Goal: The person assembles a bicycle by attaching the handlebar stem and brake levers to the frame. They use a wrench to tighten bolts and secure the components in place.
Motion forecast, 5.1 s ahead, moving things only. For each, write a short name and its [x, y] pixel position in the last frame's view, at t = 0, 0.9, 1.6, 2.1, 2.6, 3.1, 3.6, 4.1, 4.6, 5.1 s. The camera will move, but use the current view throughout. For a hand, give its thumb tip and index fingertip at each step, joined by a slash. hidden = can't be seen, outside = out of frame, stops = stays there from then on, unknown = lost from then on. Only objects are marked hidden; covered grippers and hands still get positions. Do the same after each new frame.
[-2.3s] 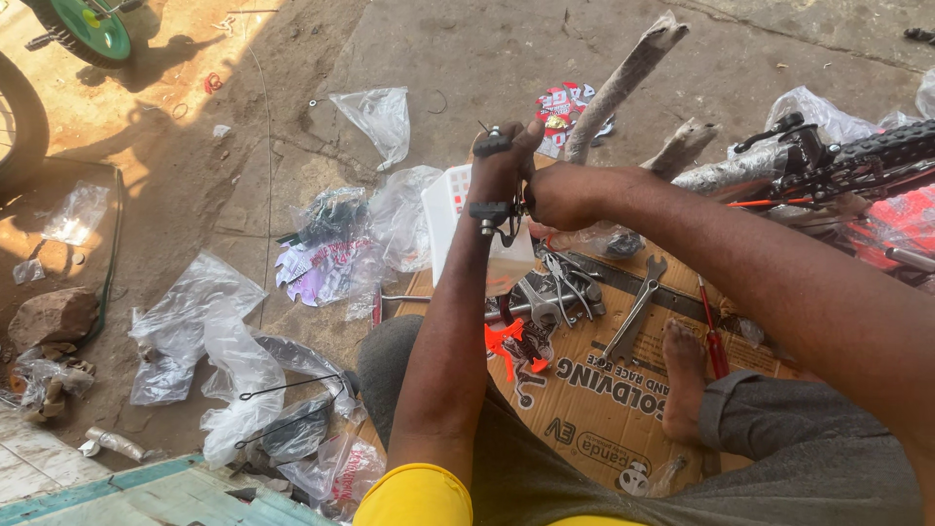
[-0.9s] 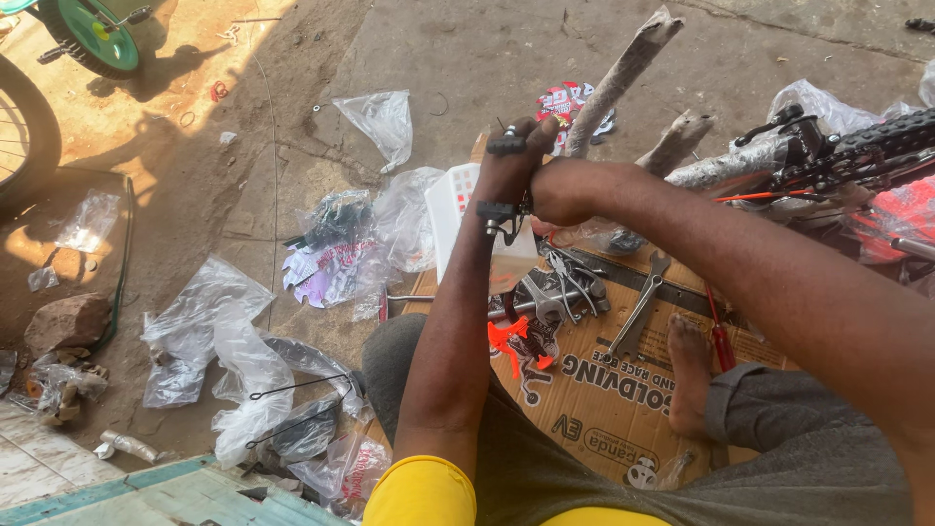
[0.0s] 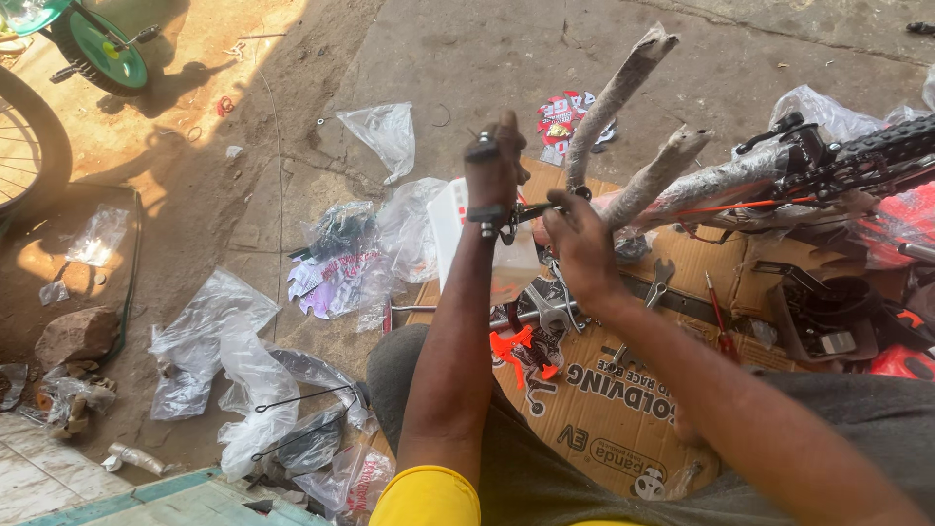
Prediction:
black caliper brake: [497, 187] [528, 183] [500, 200] [539, 192] [537, 191] [540, 191] [562, 197] [562, 184] [547, 174] [556, 166]
wrapped bicycle front fork: [621, 153] [621, 153] [621, 153] [621, 153] [621, 153] [621, 153] [623, 158] [603, 161] [589, 157] [606, 156]
left hand: [512, 111]/[524, 142] [527, 129]/[514, 153] [521, 155]/[517, 158] [529, 149]/[523, 172] [531, 143]/[526, 164] [537, 141]/[531, 167] [564, 168]/[559, 150] [559, 164]/[552, 163] [552, 167]/[539, 173] [578, 157]/[565, 156]
right hand: [545, 211]/[545, 195] [520, 223]/[514, 219] [501, 212]/[494, 206] [483, 223]/[488, 212] [480, 228]/[487, 212] [482, 228]/[486, 217] [556, 248]/[560, 253] [582, 211]/[582, 207] [572, 217]/[567, 217] [595, 224]/[549, 237]

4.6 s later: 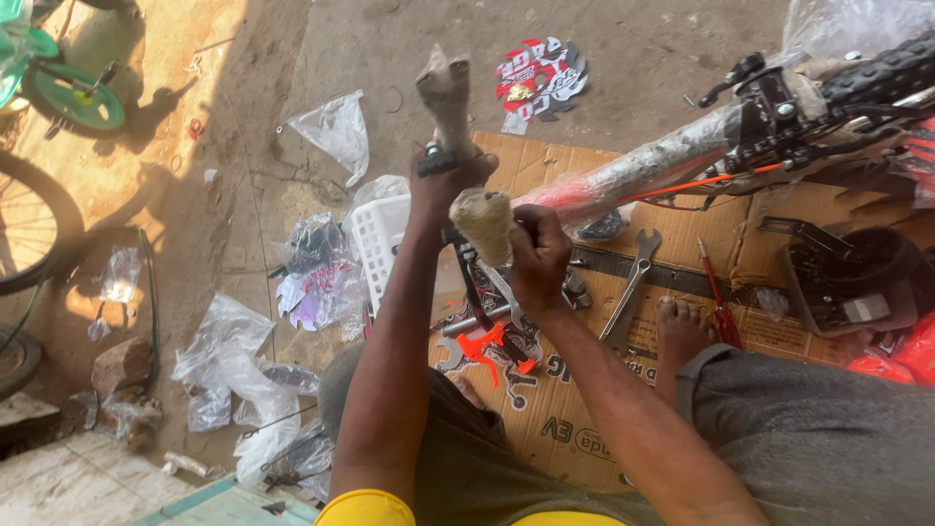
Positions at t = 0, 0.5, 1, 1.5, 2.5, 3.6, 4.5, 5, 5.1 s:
black caliper brake: [446, 197] [448, 190] [442, 209] [436, 219] [436, 219] [436, 219] [430, 177] stops
wrapped bicycle front fork: [470, 183] [481, 185] [482, 186] [510, 179] [510, 179] [457, 182] [443, 195] stops
plastic-wrapped fender with wire stays: [289, 416] [289, 416] [289, 416] [289, 416] [280, 400] [733, 181] [576, 148] stops
left hand: [491, 160]/[480, 167] [512, 148]/[502, 147] [503, 155]/[473, 100] [391, 242]/[358, 197] [302, 355]/[278, 374] [430, 147]/[402, 108] [414, 173]/[397, 120] [413, 178]/[398, 128] [412, 181]/[401, 127]
right hand: [513, 217]/[514, 214] [515, 239]/[484, 248] [524, 217]/[505, 211] [428, 268]/[420, 279] [386, 336]/[380, 313] [764, 124]/[784, 108] [528, 151]/[549, 90] [530, 146]/[550, 87] [543, 137]/[557, 85]

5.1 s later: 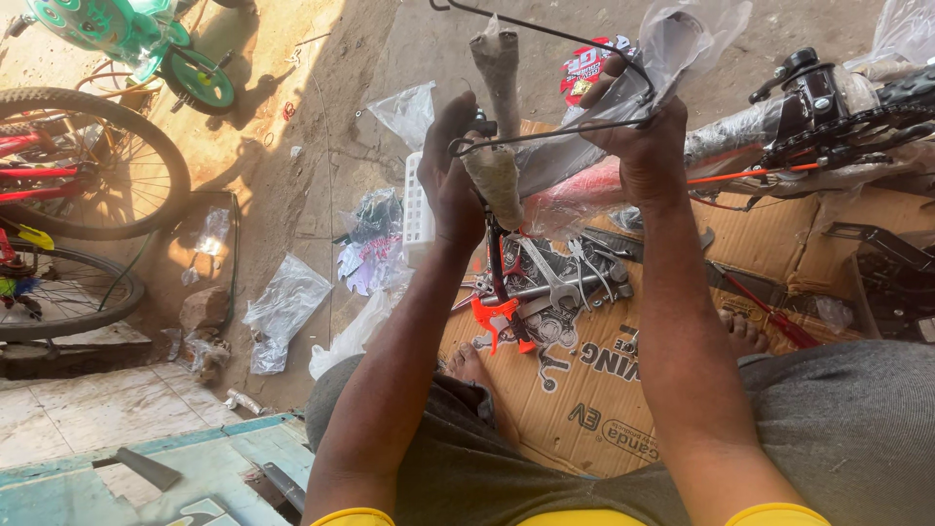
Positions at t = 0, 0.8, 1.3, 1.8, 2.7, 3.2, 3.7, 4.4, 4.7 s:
wrapped bicycle front fork: [497, 146] [495, 136] [485, 136] [487, 136] [517, 136] [525, 139] stops
plastic-wrapped fender with wire stays: [625, 110] [630, 124] [608, 146] [607, 146] [647, 143] [650, 140] [660, 140] stops
left hand: [469, 141]/[465, 95] [464, 126]/[483, 93] [478, 104]/[465, 74] [474, 107]/[457, 62] [505, 122]/[482, 74] [514, 128]/[485, 77] stops
right hand: [593, 109]/[611, 63] [571, 140]/[602, 95] [561, 118]/[585, 95] [549, 147]/[559, 129] [542, 172]/[544, 171] [547, 174]/[553, 176] [545, 180]/[552, 177] [539, 177]/[536, 173] [551, 182]/[547, 171]

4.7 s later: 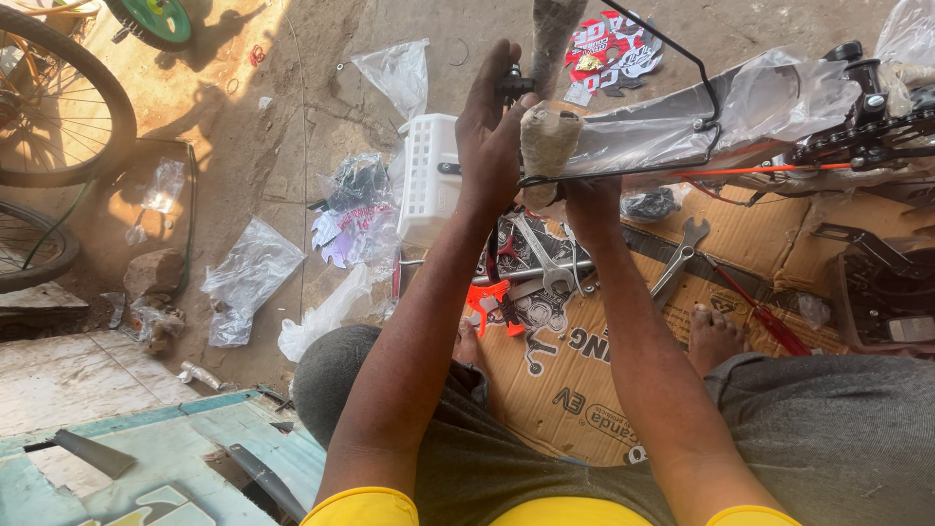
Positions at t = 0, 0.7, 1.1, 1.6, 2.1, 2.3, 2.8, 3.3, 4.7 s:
right hand: [556, 160]/[552, 148] [556, 157]/[563, 136] [550, 154]/[567, 121] [558, 150]/[572, 121] [555, 146]/[574, 121] [553, 149]/[575, 120] [558, 159]/[572, 128] [553, 152]/[567, 129] [555, 156]/[552, 129]

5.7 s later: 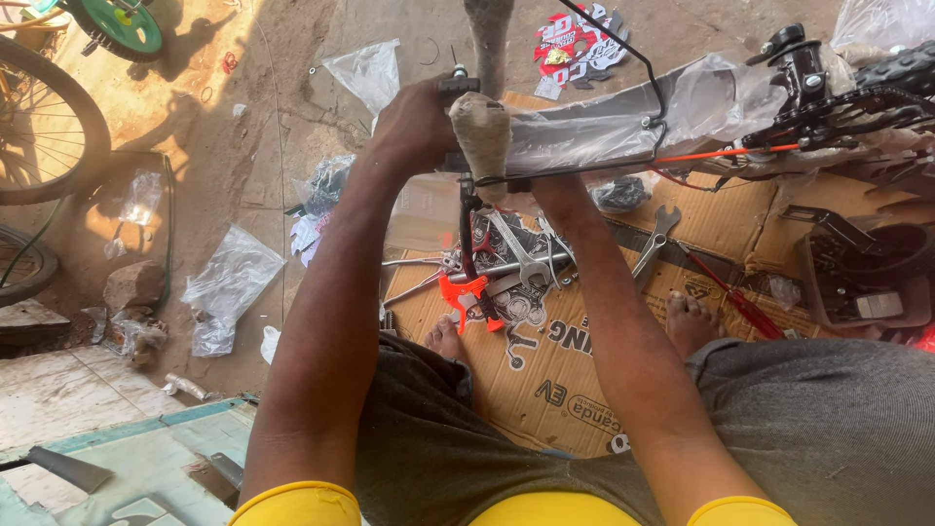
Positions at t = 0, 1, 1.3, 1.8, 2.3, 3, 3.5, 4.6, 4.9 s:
black caliper brake: [456, 117] [459, 109] [460, 108] [458, 110] [447, 136] [449, 115] [456, 113] [462, 115] [464, 114]
plastic-wrapped fender with wire stays: [640, 124] [631, 107] [621, 119] stops
slim dark socket wrench: hidden hidden hidden hidden [537, 285] [505, 198] [511, 202] [523, 206] [540, 204]
left hand: [483, 134]/[467, 105] [498, 104]/[485, 101] [511, 105]/[489, 96] [505, 96]/[498, 91] [497, 72]/[492, 71] [491, 70]/[498, 70] [510, 107]/[500, 76] [507, 127]/[485, 101] [507, 125]/[492, 98]
right hand: [507, 146]/[498, 141] [498, 173]/[487, 163] [527, 260]/[544, 223] [544, 268]/[541, 244] [533, 268]/[510, 260] [498, 204]/[507, 131] [495, 214]/[502, 141] [513, 221]/[519, 184] [526, 239]/[527, 179]

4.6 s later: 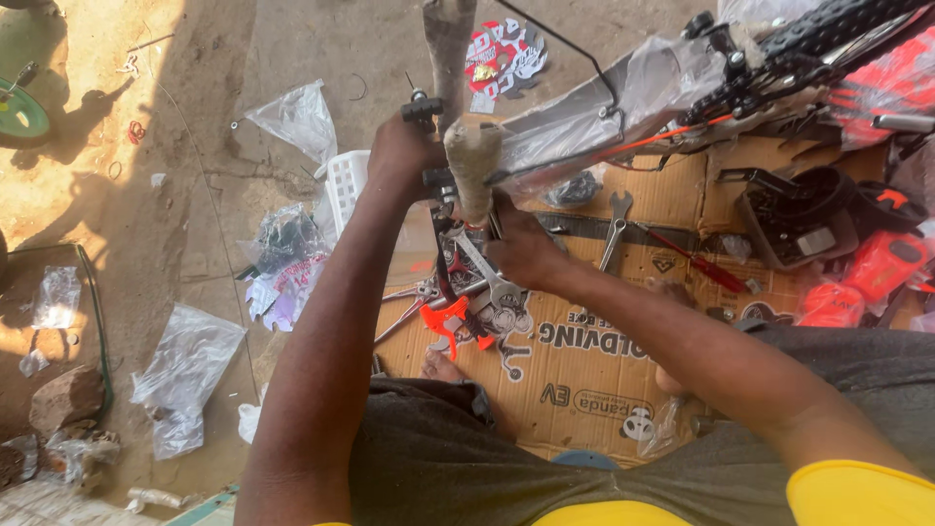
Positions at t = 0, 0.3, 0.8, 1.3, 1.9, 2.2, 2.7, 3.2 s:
slim dark socket wrench: [494, 222] [511, 216] [532, 284] hidden hidden hidden hidden hidden
silver pliers: hidden hidden hidden [526, 261] [620, 285] [589, 298] hidden hidden
left hand: [464, 148]/[434, 126] [464, 146]/[441, 123] [458, 143]/[436, 130] [404, 123]/[355, 82] [565, 229]/[553, 206] [568, 347]/[562, 288] [570, 436]/[563, 433] [570, 434]/[567, 423]
right hand: [487, 239]/[485, 201] [505, 253]/[491, 195] [519, 297]/[512, 280] [531, 295]/[529, 256] [644, 335]/[621, 272] [608, 341]/[564, 282] [608, 423]/[602, 423] [582, 412]/[565, 389]

